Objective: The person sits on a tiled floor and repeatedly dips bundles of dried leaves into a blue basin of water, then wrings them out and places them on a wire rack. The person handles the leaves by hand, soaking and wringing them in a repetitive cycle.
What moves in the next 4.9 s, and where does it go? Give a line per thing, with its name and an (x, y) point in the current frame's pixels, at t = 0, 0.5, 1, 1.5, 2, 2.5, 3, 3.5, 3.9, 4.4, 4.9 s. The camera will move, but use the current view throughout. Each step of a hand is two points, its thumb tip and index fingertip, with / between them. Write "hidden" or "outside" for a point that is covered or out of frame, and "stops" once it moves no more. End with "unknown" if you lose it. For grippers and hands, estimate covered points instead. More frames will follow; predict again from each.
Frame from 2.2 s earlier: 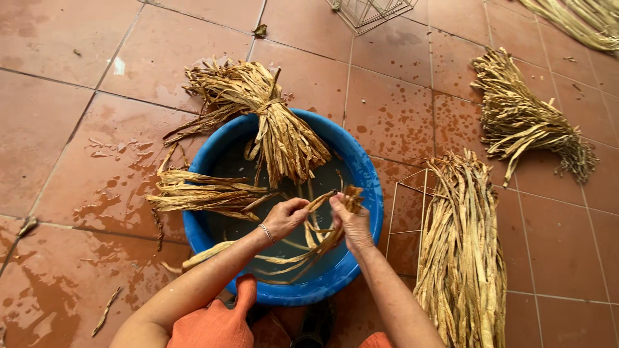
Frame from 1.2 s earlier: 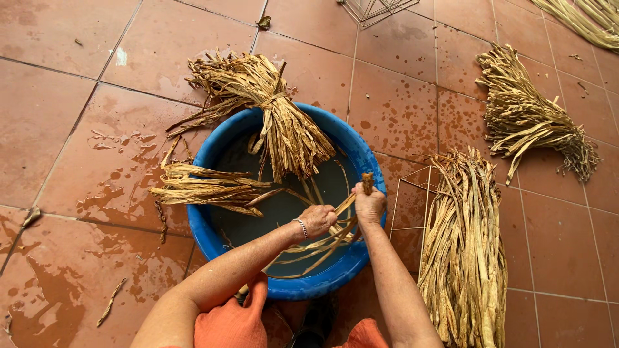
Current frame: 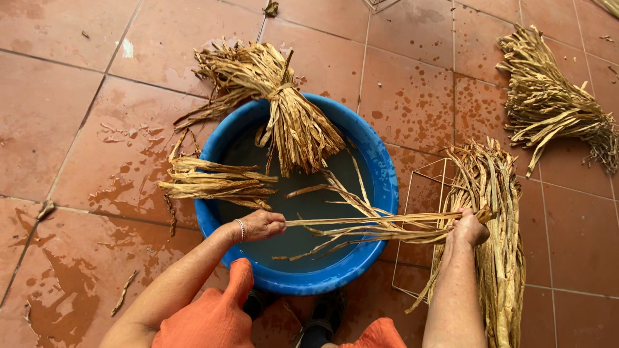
handful of dried leaf strips: (416, 228) (376, 220) (404, 215) (348, 225) (340, 223) (351, 216) (369, 213) (403, 222) (419, 228) (401, 212) (386, 223)
left hand: (283, 224)/(283, 229) (264, 247)/(265, 243) (254, 203)/(254, 201) (318, 198)/(318, 193) (347, 198)/(341, 200) (338, 208)/(336, 212) (336, 220)/(335, 223) (319, 238)/(319, 239) (294, 243)/(292, 243) (257, 203)/(258, 193) (247, 193)/(246, 190)
right hand: (463, 212)/(468, 210) (405, 184)/(401, 187) (432, 182)/(447, 178) (351, 191)/(346, 186) (349, 186)/(345, 187) (369, 171)/(366, 175) (396, 180)/(398, 182) (454, 202)/(459, 200) (474, 216)/(472, 213) (433, 178)/(440, 179) (401, 188)/(405, 185)

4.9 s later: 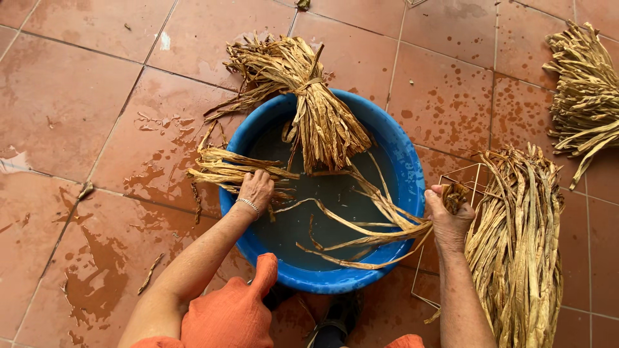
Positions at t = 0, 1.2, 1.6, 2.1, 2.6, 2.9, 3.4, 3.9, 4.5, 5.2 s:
handful of dried leaf strips: (411, 228) (370, 218) (382, 215) (412, 224) (446, 233) (412, 221) (380, 238) (362, 227) (367, 232) (412, 239)
left hand: (270, 187)/(269, 185) (365, 201)/(362, 194) (375, 206)/(369, 209) (348, 231)/(342, 229) (315, 243)/(313, 239) (283, 244)/(285, 239) (282, 186)/(283, 182) (351, 207)/(348, 211) (373, 211)/(370, 212) (348, 233)/(347, 238)
right hand: (430, 193)/(435, 190) (380, 182)/(370, 180) (401, 178)/(398, 181) (476, 194)/(473, 195) (531, 229)/(531, 230) (475, 190)/(470, 191) (374, 202)/(381, 198) (372, 189)/(366, 186) (381, 192)/(378, 196) (462, 204)/(464, 204)

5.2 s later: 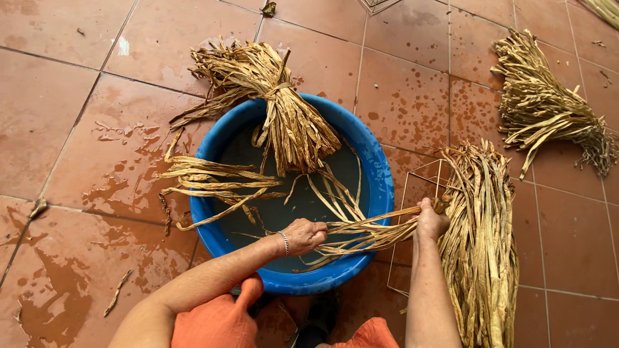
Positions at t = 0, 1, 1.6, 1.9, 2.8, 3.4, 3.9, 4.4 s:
handful of dried leaf strips: (382, 233) (357, 227) (342, 243) (334, 236) (357, 223) (383, 222) (400, 222) (390, 222)
left hand: (322, 233)/(322, 237) (264, 226)/(263, 224) (268, 191)/(266, 188) (304, 211)/(304, 212) (334, 213)/(333, 225) (321, 227)/(317, 238) (286, 231)/(281, 241) (268, 238)/(260, 236)
right hand: (425, 198)/(427, 198) (371, 197)/(370, 198) (343, 200)/(341, 201) (343, 194)/(338, 192) (376, 180)/(375, 181) (434, 187)/(435, 187) (450, 199)/(455, 201) (431, 192)/(429, 192)

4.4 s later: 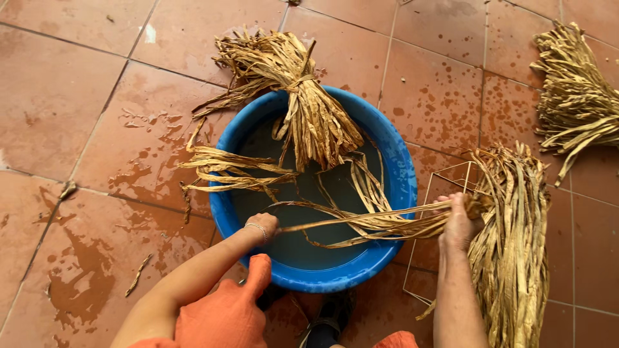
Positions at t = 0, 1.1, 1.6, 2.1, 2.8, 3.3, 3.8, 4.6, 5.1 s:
handful of dried leaf strips: (411, 225) (351, 231) (351, 226) (373, 220) (415, 225) (436, 233) (435, 230) (381, 239) (354, 232)
left hand: (284, 232)/(275, 230) (319, 206)/(320, 202) (361, 201)/(364, 192) (354, 224)/(354, 228) (329, 228)/(322, 239) (295, 225)/(288, 234) (276, 229)/(274, 228) (280, 187)/(281, 187) (352, 206)/(352, 211)
right hand: (458, 197)/(457, 196) (356, 197)/(353, 190) (367, 193)/(364, 188) (401, 184)/(400, 184) (474, 204)/(485, 202) (504, 224)/(518, 226) (511, 215)/(511, 216) (401, 194)/(404, 195) (365, 192)/(358, 189)

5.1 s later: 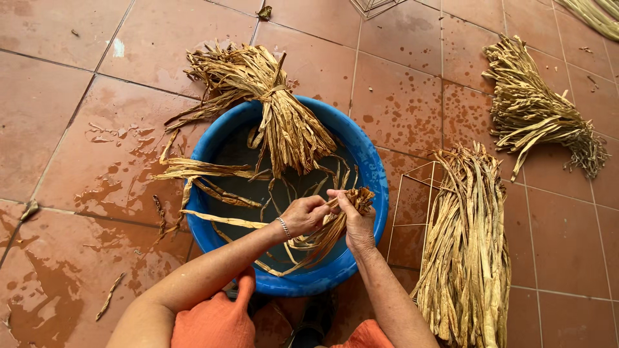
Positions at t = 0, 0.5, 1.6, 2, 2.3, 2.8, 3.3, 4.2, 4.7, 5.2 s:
handful of dried leaf strips: (331, 232) (332, 231) (380, 227) (403, 236) (371, 225) (362, 227) (335, 232) (366, 233) (381, 233) (386, 234)
left hand: (327, 208)/(328, 213) (337, 208)/(340, 210) (286, 229)/(285, 238) (266, 233)/(263, 243) (253, 254)/(250, 243) (244, 201)/(245, 200) (334, 200)/(335, 205) (316, 224)/(313, 236) (296, 238)/(287, 242) (263, 255)/(262, 252)
right hand: (339, 193)/(332, 191) (343, 195)/(343, 197) (435, 209)/(444, 207) (454, 223)/(460, 224) (417, 197)/(419, 199) (387, 195)/(389, 198) (346, 195)/(343, 191) (390, 190)/(393, 193) (423, 207)/(430, 206) (447, 214)/(454, 224)

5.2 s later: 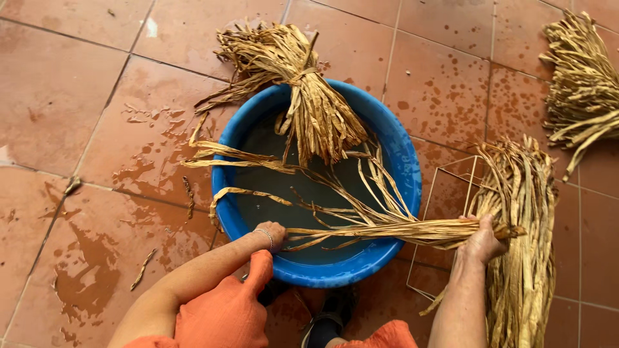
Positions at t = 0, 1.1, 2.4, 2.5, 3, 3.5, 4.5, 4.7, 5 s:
handful of dried leaf strips: (416, 231) (368, 220) (389, 227) (390, 228) (400, 236) (424, 250) (449, 253) (446, 237) (432, 235)
left hand: (286, 242)/(285, 239) (374, 174)/(376, 180) (367, 192)/(367, 197) (364, 193)/(362, 199) (349, 201)/(340, 208) (338, 215)/(332, 221) (275, 218)/(285, 200) (271, 200)/(266, 188) (271, 173)/(278, 160)
right hand: (488, 215)/(495, 226) (378, 171)/(379, 169) (441, 156)/(446, 165) (443, 157)/(452, 165) (454, 171)/(460, 178) (490, 198)/(488, 209) (532, 222)/(541, 230) (513, 203)/(531, 203) (479, 197)/(488, 194)

